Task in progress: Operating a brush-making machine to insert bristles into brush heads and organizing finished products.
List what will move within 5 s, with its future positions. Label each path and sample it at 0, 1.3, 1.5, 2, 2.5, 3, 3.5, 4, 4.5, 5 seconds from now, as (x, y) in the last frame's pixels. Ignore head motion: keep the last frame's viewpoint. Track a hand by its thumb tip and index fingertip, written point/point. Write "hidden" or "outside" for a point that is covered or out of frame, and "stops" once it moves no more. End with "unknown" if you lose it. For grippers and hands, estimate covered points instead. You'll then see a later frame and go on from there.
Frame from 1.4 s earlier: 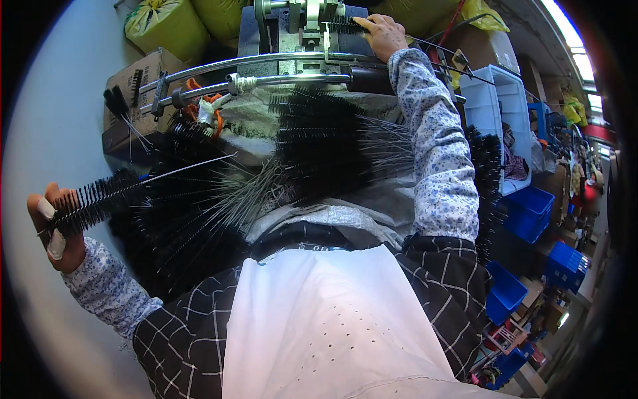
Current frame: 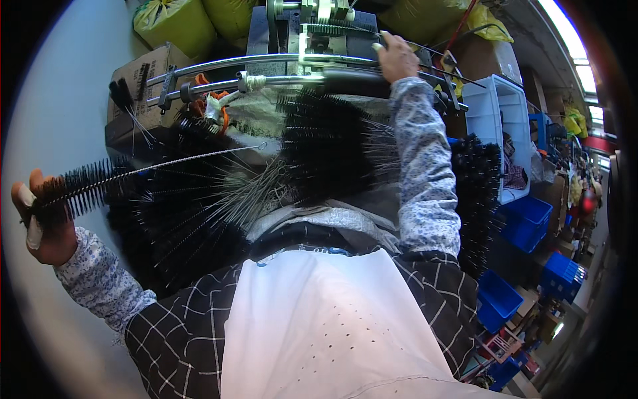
black bristle wire brush: (112, 180) (387, 46) (385, 43) (381, 34) (376, 35) (312, 29) (385, 35) (392, 64) hidden hidden
black bristle wire brush: hidden hidden hidden (152, 229) (134, 229) (134, 217) (127, 221) (254, 153) (391, 48) (380, 44)
sliding machine carriage with black handle: (353, 82) (376, 84) (376, 84) (376, 84) (367, 84) (291, 80) (377, 84) stops
left hand: (35, 220)/(32, 204) (183, 269)/(171, 235) (183, 275)/(173, 238) (112, 254)/(96, 239) (54, 267)/(51, 243) (56, 246)/(54, 217) (38, 231)/(41, 220) (135, 150)/(151, 97) (188, 220)/(178, 198) (180, 251)/(176, 218)
right hand: (375, 45)/(381, 34) (386, 51)/(386, 37) (383, 49)/(383, 35) (376, 40)/(373, 22) (389, 47)/(396, 36) (330, 37)/(330, 33) (395, 49)/(402, 37) (443, 88)/(433, 71) (378, 64)/(375, 47) (374, 46)/(370, 33)

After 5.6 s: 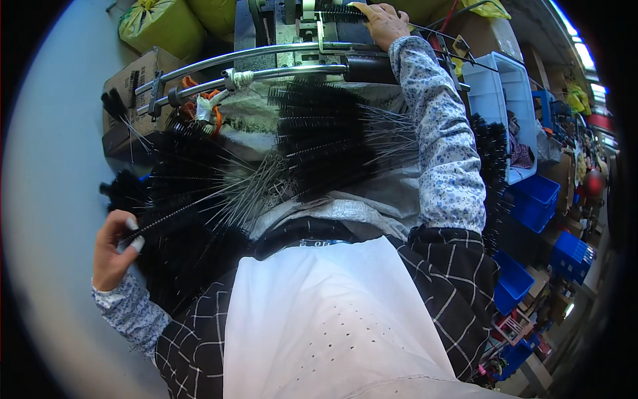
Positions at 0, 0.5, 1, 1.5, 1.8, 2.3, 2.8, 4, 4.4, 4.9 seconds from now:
black bristle wire brush: (371, 16) (361, 15) (294, 17) (377, 14) (383, 16) hidden hidden hidden hidden hidden
black bristle wire brush: (181, 209) (126, 236) (140, 228) (115, 241) (216, 169) (303, 124) (371, 24) (340, 15) (291, 17) (381, 14)
sliding machine carriage with black handle: (372, 70) (356, 68) (274, 77) (374, 68) (375, 69) (375, 69) (375, 69) (337, 68) (279, 73) (382, 67)
left hand: (140, 251)/(132, 231) (63, 280)/(54, 272) (62, 256)/(50, 249) (46, 246)/(41, 241) (97, 195)/(94, 153) (248, 151)/(233, 114) (212, 272)/(198, 243) (136, 301)/(130, 269) (120, 298)/(117, 273) (112, 307)/(98, 292)
right hand: (364, 24)/(354, 5) (378, 27)/(383, 13) (311, 25)/(310, 20) (394, 26)/(397, 15) (416, 23)/(412, 16) (303, 142)/(287, 107) (358, 25)/(351, 11) (358, 25)/(363, 14) (310, 25)/(311, 17) (401, 21)/(402, 11)

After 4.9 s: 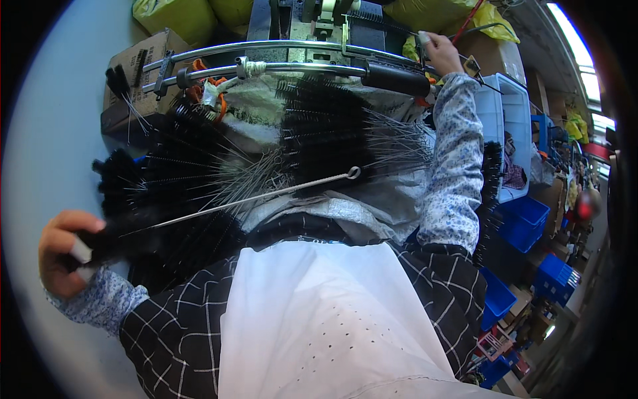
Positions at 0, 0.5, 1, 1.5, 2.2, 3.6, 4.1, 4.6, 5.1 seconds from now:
black bristle wire brush: (150, 228) (329, 132) (406, 42) (395, 37) (394, 30) (396, 29) hidden hidden hidden
black bristle wire brush: hidden hidden hidden hidden hidden (112, 152) (272, 113) (396, 42) (390, 37)
left hand: (94, 272)/(82, 253) (254, 157)/(294, 107) (208, 250)/(198, 215) (210, 261)/(205, 218) (184, 255)/(186, 200) (28, 206)/(30, 179) (152, 111)/(180, 60) (202, 219)/(194, 183) (221, 270)/(217, 231)
right hand: (422, 39)/(424, 30) (420, 109)/(407, 74) (392, 45)/(391, 27) (384, 39)/(383, 24) (401, 41)/(413, 21) (415, 41)/(419, 32) (452, 81)/(444, 56) (385, 51)/(379, 38) (381, 36)/(374, 26)

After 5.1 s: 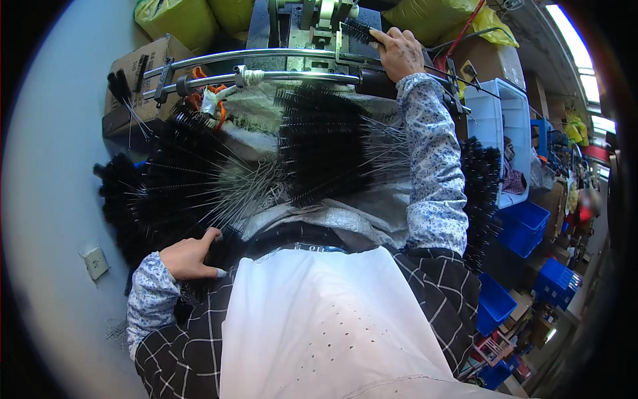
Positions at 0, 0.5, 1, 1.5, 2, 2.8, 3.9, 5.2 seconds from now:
black bristle wire brush: (389, 43) (389, 30) (377, 31) (321, 23) (400, 37) hidden hidden hidden
black bristle wire brush: hidden hidden hidden (164, 216) (142, 181) (318, 166) (392, 42) (322, 20)
sliding machine carriage with black handle: (385, 84) (385, 84) (370, 82) (298, 74) (394, 87) (387, 86) (387, 86) (298, 75)
left hand: (220, 277)/(216, 238) (226, 279)/(217, 229) (169, 254)/(170, 204) (118, 255)/(126, 221) (67, 243)/(68, 219) (259, 182)/(277, 134) unknown
right hand: (380, 43)/(373, 32) (385, 35)/(384, 18) (393, 45)/(400, 33) (336, 33)/(340, 28) (417, 47)/(421, 39) (317, 173)/(305, 138) (384, 43)/(377, 30) (341, 34)/(342, 28)

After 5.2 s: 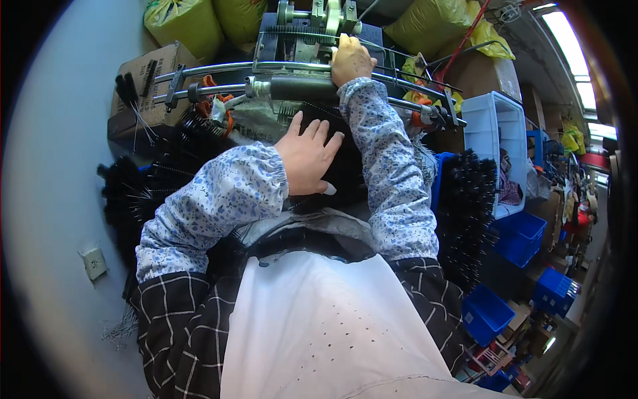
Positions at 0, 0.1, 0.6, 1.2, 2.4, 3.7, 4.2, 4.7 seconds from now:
black bristle wire brush: (327, 37) (348, 41) (399, 50) hidden hidden hidden hidden hidden
bundle of black wire brushes: (344, 162) (344, 162) (344, 162) (344, 162) (344, 162) (344, 162) (338, 161) (334, 174)
sliding machine carriage with black handle: (303, 89) (327, 92) (394, 102) stops
left hand: (324, 185)/(336, 132) (316, 183)/(327, 128) (111, 108)/(115, 100) (135, 144)/(127, 145) (123, 122)/(120, 121) (368, 266)/(379, 245) (367, 166)/(377, 115) (371, 182)/(379, 147)
right hand: (344, 50)/(345, 45) (358, 55)/(362, 49) (420, 62)/(424, 52) (427, 142)/(424, 135) (386, 182)/(388, 168) (377, 185)/(369, 175) (384, 190)/(386, 189) (402, 182)/(392, 169)

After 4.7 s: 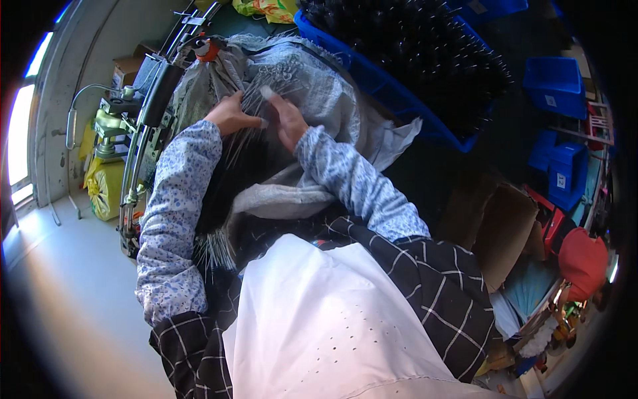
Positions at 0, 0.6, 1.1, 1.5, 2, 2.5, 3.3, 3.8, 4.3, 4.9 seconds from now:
bundle of black wire brushes: (239, 155) (249, 153) (375, 95) (498, 144) (451, 193) (392, 188) (393, 186) (390, 187) (395, 184) (408, 186)
large bunch of black brushes: (419, 52) (419, 52) (419, 52) (419, 52) (419, 52) (408, 59) (400, 57) (387, 54) (393, 53) (383, 47)
left hand: (262, 123)/(240, 94) (274, 148)/(246, 98) (167, 169)/(165, 136) (272, 130)/(280, 117) (408, 89)/(414, 99) (422, 99)/(420, 104) (423, 105)/(414, 107) (408, 95)/(408, 91) (425, 107)/(420, 105) (395, 81)/(403, 82)
right hand: (269, 92)/(260, 93) (278, 105)/(267, 86) (473, 90)/(470, 79) (540, 200)/(538, 189) (488, 224)/(482, 209) (461, 166)/(448, 159) (457, 167)/(444, 164) (452, 165)/(441, 163) (458, 169)/(444, 165) (459, 170)/(445, 167)

